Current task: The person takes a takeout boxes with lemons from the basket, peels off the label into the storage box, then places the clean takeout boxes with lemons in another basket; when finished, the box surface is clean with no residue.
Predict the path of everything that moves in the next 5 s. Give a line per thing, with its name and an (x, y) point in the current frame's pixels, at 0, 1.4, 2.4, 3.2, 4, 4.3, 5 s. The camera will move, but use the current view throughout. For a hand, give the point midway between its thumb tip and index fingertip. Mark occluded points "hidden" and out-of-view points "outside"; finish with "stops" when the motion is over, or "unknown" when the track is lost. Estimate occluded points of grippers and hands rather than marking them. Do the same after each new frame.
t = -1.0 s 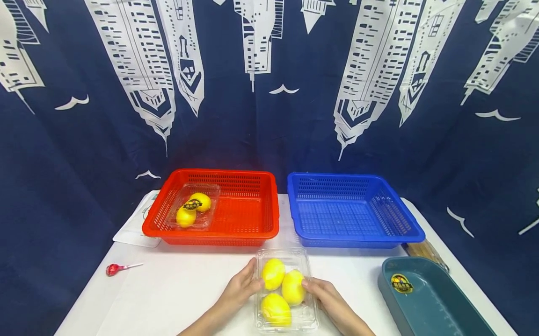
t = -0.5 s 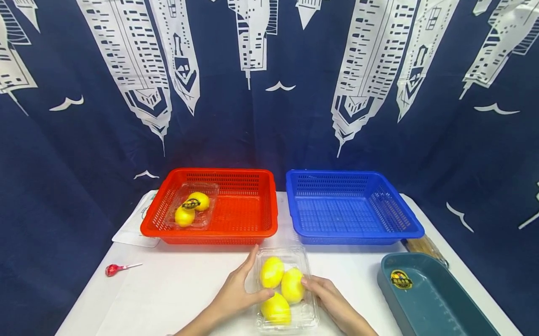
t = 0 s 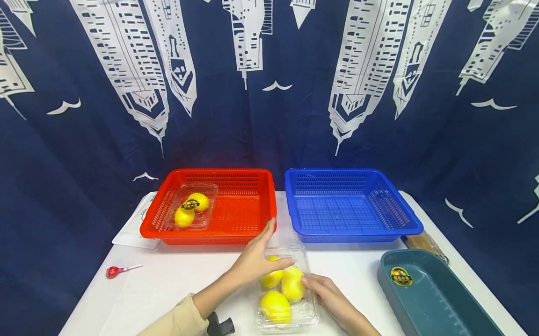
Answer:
clear plastic box with three lemons: (286, 287) (287, 289) (291, 290) (306, 297) (332, 285) (358, 256) (375, 217)
left hand: (290, 238) (310, 216) stops
right hand: (304, 277) (304, 278) (309, 279) (327, 289) (354, 272) (379, 243) (395, 207)

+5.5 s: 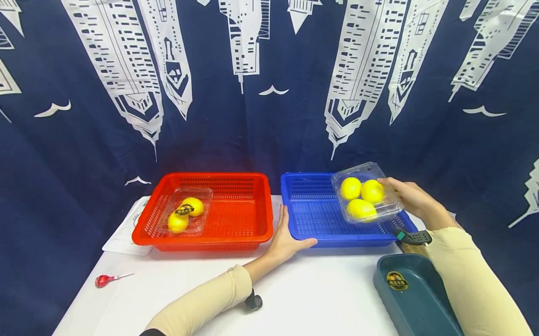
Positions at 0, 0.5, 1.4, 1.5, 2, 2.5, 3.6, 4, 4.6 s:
clear plastic box with three lemons: (365, 193) (364, 198) (360, 207) (360, 207) (363, 207) (362, 209) stops

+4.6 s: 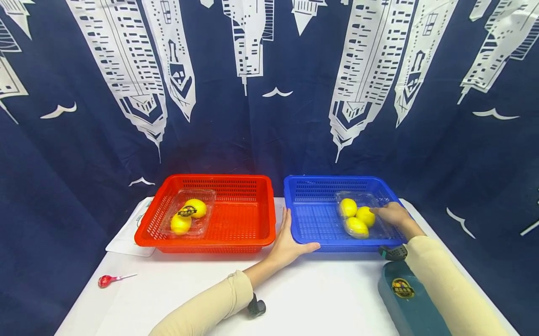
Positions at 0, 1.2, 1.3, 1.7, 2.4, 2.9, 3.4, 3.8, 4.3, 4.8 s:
left hand: (309, 224) (305, 230) (303, 231) (264, 225) (161, 217) (157, 217) (160, 222) stops
right hand: (383, 213) (348, 216) (343, 217) (329, 223) (310, 227) (304, 232) (306, 233) (304, 234) (292, 228) (275, 225)

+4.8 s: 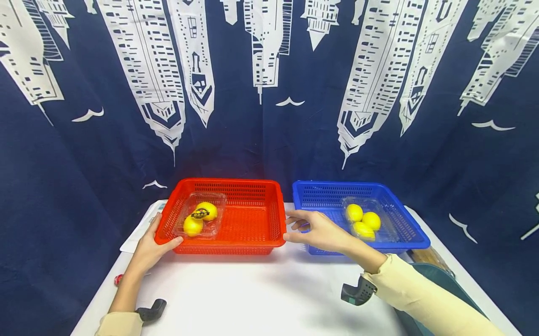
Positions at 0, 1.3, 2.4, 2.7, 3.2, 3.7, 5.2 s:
right hand: (290, 225) (245, 201) (228, 208) (227, 210) (225, 211) (219, 211) (222, 207)

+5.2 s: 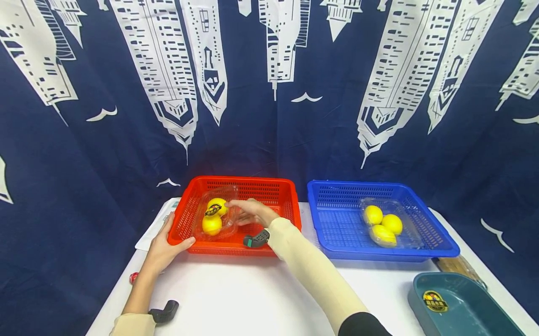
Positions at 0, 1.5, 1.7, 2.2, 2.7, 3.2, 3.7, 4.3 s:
labeled clear plastic box with two lemons: (218, 211) (249, 204) (256, 210) (272, 225) (281, 253) (295, 290) (313, 298) (317, 299)
right hand: (235, 207) (273, 198) (279, 204) (294, 218) (306, 248) (321, 284) (337, 297) (341, 301)

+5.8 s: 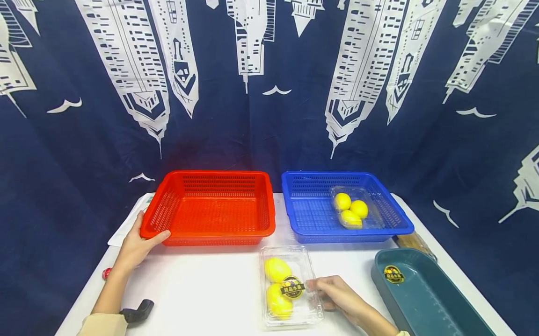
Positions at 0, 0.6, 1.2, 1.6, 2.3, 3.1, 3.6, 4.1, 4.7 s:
left hand: (159, 220) (171, 213) (241, 240) (260, 256) (270, 266) stops
right hand: (315, 289) (315, 289) (315, 289) (315, 289) (316, 287) (317, 282) (315, 257) (299, 260) (295, 268)

